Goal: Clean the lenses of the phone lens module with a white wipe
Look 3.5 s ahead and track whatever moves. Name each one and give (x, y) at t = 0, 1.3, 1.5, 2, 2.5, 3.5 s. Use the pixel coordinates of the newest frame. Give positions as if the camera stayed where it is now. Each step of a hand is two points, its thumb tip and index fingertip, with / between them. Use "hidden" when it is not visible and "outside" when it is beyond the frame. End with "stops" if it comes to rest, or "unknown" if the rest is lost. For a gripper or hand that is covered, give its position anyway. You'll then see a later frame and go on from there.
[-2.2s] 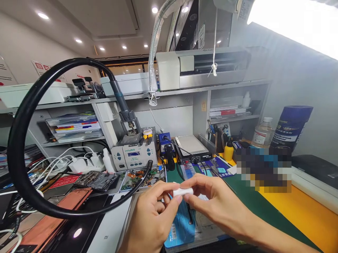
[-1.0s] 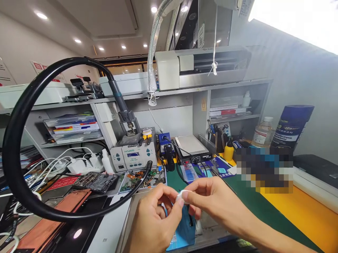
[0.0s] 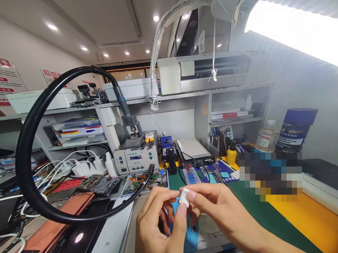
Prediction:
white wipe: (184, 197) (176, 197) (179, 200) (179, 198) (180, 198) (176, 198)
left hand: (182, 204)/(184, 200) (181, 193)/(181, 204) (182, 196)/(184, 209) (184, 194)/(185, 207) (184, 195)/(182, 201) (178, 192)/(179, 202)
right hand: (184, 193)/(174, 194) (183, 204)/(182, 210) (185, 202)/(187, 216) (182, 201)/(188, 214) (182, 201)/(190, 211) (194, 190)/(197, 200)

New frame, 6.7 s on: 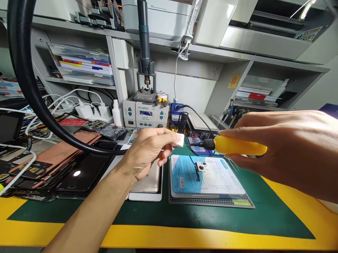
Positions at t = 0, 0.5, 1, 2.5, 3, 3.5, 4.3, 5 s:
white wipe: (179, 140) (179, 140) (180, 141) (182, 139) (196, 146) (199, 147) (205, 150) (205, 150)
yellow squeeze bottle: hidden hidden (237, 145) (246, 149) (272, 138) (241, 136) stops
left hand: (182, 138)/(179, 143) (182, 138)/(178, 144) (182, 139)/(179, 145) (186, 137)/(183, 143) (201, 144)/(192, 144) unknown

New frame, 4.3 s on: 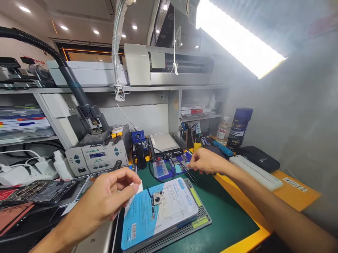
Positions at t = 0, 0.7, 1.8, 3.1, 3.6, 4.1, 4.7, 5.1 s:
white wipe: (138, 188) (148, 184) (156, 191) stops
metal tweezers: (189, 174) (193, 176) (172, 170) (167, 171) (168, 172) (171, 172) (170, 173) (171, 170)
left hand: (146, 183)/(141, 186) (151, 180)/(149, 185) (158, 185)/(157, 193) (157, 187)/(156, 197) stops
right hand: (191, 165)/(192, 163) (188, 174)/(190, 176) (163, 185)/(171, 183) (156, 185)/(156, 190) (158, 187)/(164, 196) (158, 187)/(165, 200) (158, 187)/(166, 200) unknown

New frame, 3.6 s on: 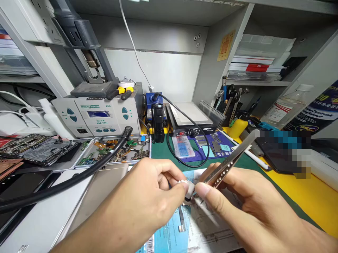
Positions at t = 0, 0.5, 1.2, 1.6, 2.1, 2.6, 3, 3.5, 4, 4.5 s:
white wipe: (188, 188) (188, 188) (187, 187) (187, 188) (185, 184) (184, 181) (186, 184) (187, 189) (185, 187) (183, 181)
metal tweezers: (224, 167) (229, 167) (227, 168) (229, 162) (232, 156) (226, 155) (226, 158) (222, 163) (221, 163) (224, 152)
left hand: (191, 184)/(186, 196) (191, 182)/(187, 192) (191, 183)/(186, 195) (190, 184)/(186, 195) (185, 177)/(185, 191) (185, 174)/(183, 185) (185, 179)/(183, 189) (188, 186)/(185, 196) (189, 185)/(184, 193) (183, 176)/(179, 186)

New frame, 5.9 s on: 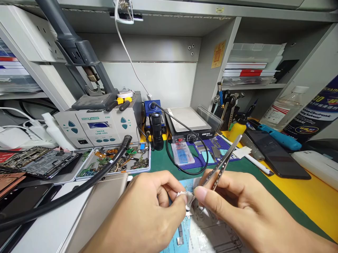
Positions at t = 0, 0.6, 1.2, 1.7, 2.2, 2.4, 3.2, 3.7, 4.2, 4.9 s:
white wipe: (186, 199) (182, 186) (186, 200) (185, 195) (185, 200) (185, 201) (186, 200) (183, 189) (186, 198) (185, 194)
metal tweezers: (219, 169) (221, 162) (216, 169) (217, 167) (216, 169) (215, 170) (217, 170) (220, 164) (218, 167) (218, 165)
left hand: (186, 195)/(185, 204) (184, 178)/(181, 190) (189, 192)/(185, 204) (188, 189)/(185, 198) (186, 192)/(184, 200) (186, 196)/(183, 204) (185, 197)/(182, 205) (187, 184)/(183, 195) (186, 190)/(182, 201) (189, 187)/(185, 198)
right hand: (194, 191)/(213, 214) (202, 175)/(219, 201) (196, 191)/(209, 211) (198, 195)/(211, 212) (194, 183)/(199, 205) (192, 186)/(197, 205) (193, 188)/(201, 213) (200, 177)/(212, 203) (194, 191)/(204, 211) (199, 184)/(209, 209)

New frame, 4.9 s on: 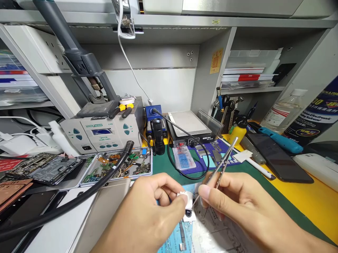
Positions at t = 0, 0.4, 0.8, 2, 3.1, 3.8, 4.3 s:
white wipe: (187, 200) (187, 205) (178, 190) (178, 194) (177, 192) (177, 193) (174, 187)
metal tweezers: (218, 171) (216, 173) (224, 165) (229, 165) (227, 163) (228, 165) (235, 167)
left hand: (190, 193)/(186, 204) (187, 203)/(186, 210) (179, 183)/(176, 192) (177, 185)/(179, 196) (175, 185)/(174, 191) (175, 185)/(173, 193) (175, 177)/(173, 187)
right hand: (199, 190)/(210, 215) (195, 191)/(203, 212) (208, 179)/(217, 201) (214, 174)/(218, 198) (214, 176)/(221, 197) (214, 177)/(223, 199) (213, 178)/(228, 207)

